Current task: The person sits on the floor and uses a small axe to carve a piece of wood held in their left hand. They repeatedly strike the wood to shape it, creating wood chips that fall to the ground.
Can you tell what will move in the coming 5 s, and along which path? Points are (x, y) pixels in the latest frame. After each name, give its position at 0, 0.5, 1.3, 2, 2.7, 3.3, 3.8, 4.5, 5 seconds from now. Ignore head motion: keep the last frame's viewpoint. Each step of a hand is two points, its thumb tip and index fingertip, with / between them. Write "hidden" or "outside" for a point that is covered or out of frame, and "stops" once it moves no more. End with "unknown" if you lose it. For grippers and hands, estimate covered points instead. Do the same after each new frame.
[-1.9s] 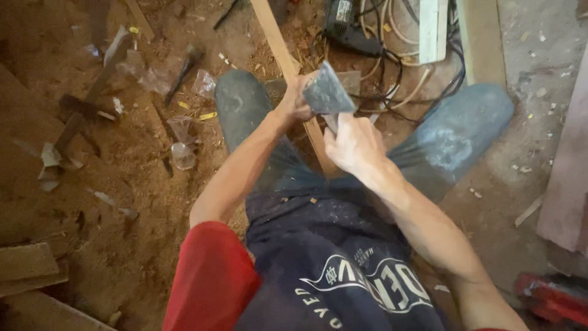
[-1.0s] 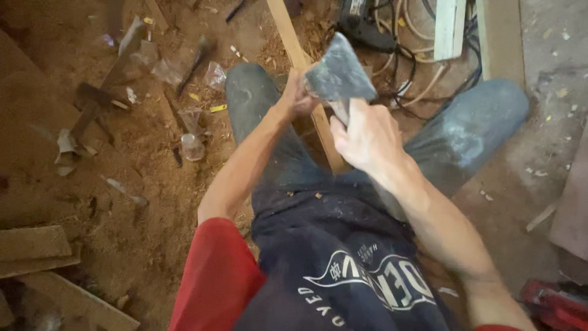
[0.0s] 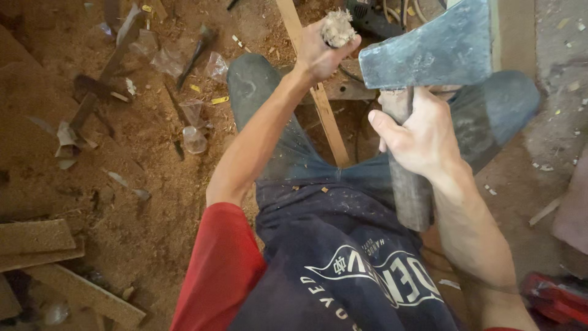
small axe with wooden handle: (404, 97) (402, 83) (368, 67) (339, 88) (397, 102) (395, 90) (355, 81) (329, 77) (287, 90)
chisel with pale frayed handle: (334, 37) (333, 43) (320, 54) (315, 68) (282, 54) (287, 81) (282, 86) (285, 89) (294, 86)
left hand: (358, 41)/(346, 36) (353, 47)/(343, 37) (336, 65)/(335, 55) (333, 65)/(334, 60) (316, 52)/(287, 32) (317, 68)/(303, 67) (309, 76)/(298, 72) (312, 80)/(303, 65) (315, 77)/(311, 64)
right hand: (374, 113)/(391, 104) (373, 105)/(383, 100) (347, 92)/(365, 83) (331, 105)/(343, 96) (377, 126)/(385, 120) (374, 118)/(388, 113) (338, 119)/(357, 99) (325, 111)/(319, 78) (306, 97)/(308, 72)

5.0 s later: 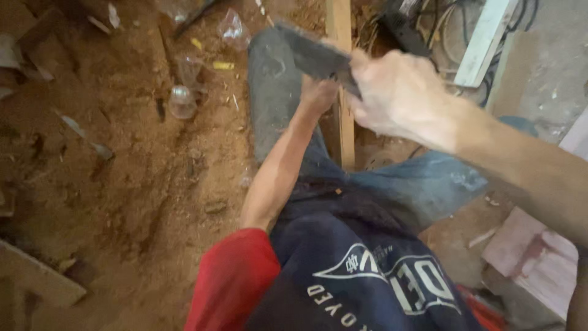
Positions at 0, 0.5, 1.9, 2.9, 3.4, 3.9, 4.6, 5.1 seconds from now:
small axe with wooden handle: (335, 66) (405, 57) (334, 40) (409, 46) (395, 46) (377, 52) (375, 49) (394, 55)
chisel with pale frayed handle: (326, 65) (334, 64) (326, 54) (346, 46) (346, 42) (346, 48) (345, 34) (343, 22)
left hand: (340, 63)/(341, 47) (364, 61)/(352, 55) (349, 48)/(337, 33) (366, 53)/(365, 52) (362, 53)/(360, 51) (365, 46)/(369, 42) (364, 52)/(361, 37) (361, 31)/(362, 9)
right hand: (354, 80)/(363, 54) (389, 82)/(409, 67) (358, 76)/(377, 59) (383, 82)/(403, 63) (376, 81)/(399, 66) (378, 86)/(382, 80) (377, 85)/(389, 69) (382, 93)/(397, 78)

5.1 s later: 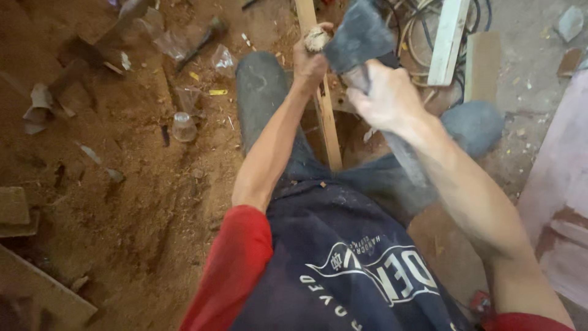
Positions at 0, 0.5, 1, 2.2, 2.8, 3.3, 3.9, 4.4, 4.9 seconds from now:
small axe with wooden handle: (360, 63) (394, 75) (369, 79) (359, 86) (412, 67) (406, 76) (358, 69) (406, 70) (392, 75)
chisel with pale frayed handle: (317, 44) (312, 67) (314, 76) (322, 85) (308, 52) (314, 75) (320, 68) (312, 67) (305, 79)
left hand: (334, 50)/(332, 32) (341, 61)/(327, 69) (334, 80)/(315, 68) (346, 82)/(339, 77) (334, 50)/(323, 57) (339, 67)/(326, 74) (343, 67)/(336, 54) (334, 58)/(325, 64) (330, 74)/(320, 80)
right hand: (354, 96)/(367, 83) (371, 100)/(386, 90) (353, 108)/(365, 91) (349, 106)/(357, 93) (383, 91)/(397, 79) (376, 104)/(392, 89) (338, 82)/(340, 77) (378, 93)/(393, 87) (361, 103)/(374, 87)

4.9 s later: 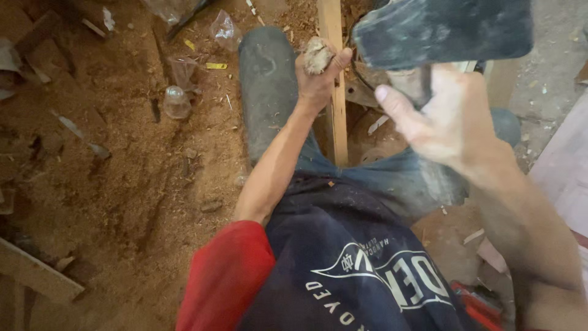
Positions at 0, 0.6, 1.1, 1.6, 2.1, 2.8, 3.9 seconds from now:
small axe with wooden handle: (424, 66) (348, 79) (357, 63) (365, 63) (437, 69) (384, 63) (359, 73)
chisel with pale frayed handle: (318, 59) hidden hidden (333, 29) (322, 54) (330, 54) outside
left hand: (346, 55)/(334, 61) (359, 63)/(350, 53) (362, 60)/(353, 53) (353, 43)/(348, 29) (353, 50)/(339, 51) (352, 56)/(351, 47) outside
right hand: (385, 95)/(400, 77) (359, 90)/(371, 73) (358, 98)/(368, 87) (361, 97)/(372, 84) (398, 87)/(413, 76) (364, 80)/(369, 68) (343, 82)/(345, 87)

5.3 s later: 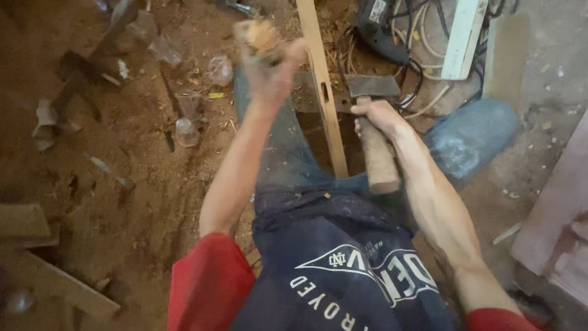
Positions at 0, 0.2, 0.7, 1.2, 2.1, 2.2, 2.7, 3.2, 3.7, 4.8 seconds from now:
small axe with wooden handle: (371, 112) (397, 135) (418, 164) (413, 167) (443, 170) (458, 168) (432, 135) (559, 164) (493, 77) (423, 145)
chisel with orange-topped dark handle: (262, 46) (322, 57) (326, 66) (335, 75) (343, 80) (343, 83) (352, 88) (343, 124) (329, 59) (334, 62)
left hand: (302, 41)/(272, 30) (354, 59)/(336, 41) (350, 65)/(333, 52) (362, 70)/(343, 50) (374, 78)/(361, 75) (372, 81)/(361, 77) (372, 93)/(361, 86) (369, 124)/(353, 95) (361, 60)/(351, 54) (368, 75)/(339, 33)
right hand: (351, 108)/(356, 115) (380, 135)/(382, 137) (398, 172)/(400, 165) (389, 181)/(395, 174) (408, 193)/(414, 170) (419, 197)/(425, 171) (390, 157)/(404, 158) (460, 177)/(478, 165) (436, 118)/(464, 99) (396, 161)/(404, 145)

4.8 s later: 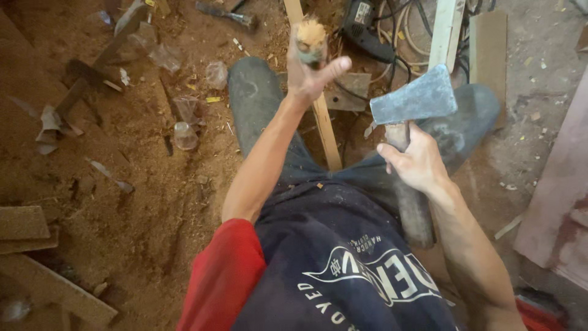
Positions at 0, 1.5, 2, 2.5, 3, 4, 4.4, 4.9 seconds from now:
small axe with wooden handle: (404, 129) (381, 100) (377, 101) (385, 103) (386, 102) (378, 120) (383, 114) (379, 114)
chisel with orange-topped dark handle: (311, 46) (326, 89) (330, 59) (323, 71) (315, 20) (317, 15) (313, 42) (297, 45)
left hand: (347, 62)/(318, 25) (345, 87)/(330, 64) (344, 55)/(333, 50) (346, 38)/(334, 34) (333, 9)/(325, 10) outside/(323, 1) outside/(314, 2) (302, 6)/(298, 27)
right hand: (380, 146)/(386, 130) (359, 120)/(372, 103) (358, 116)/(378, 105) (362, 112)/(372, 95) (362, 118)/(373, 112) (357, 136)/(360, 127) (365, 134)/(372, 135) (361, 135)/(365, 137)

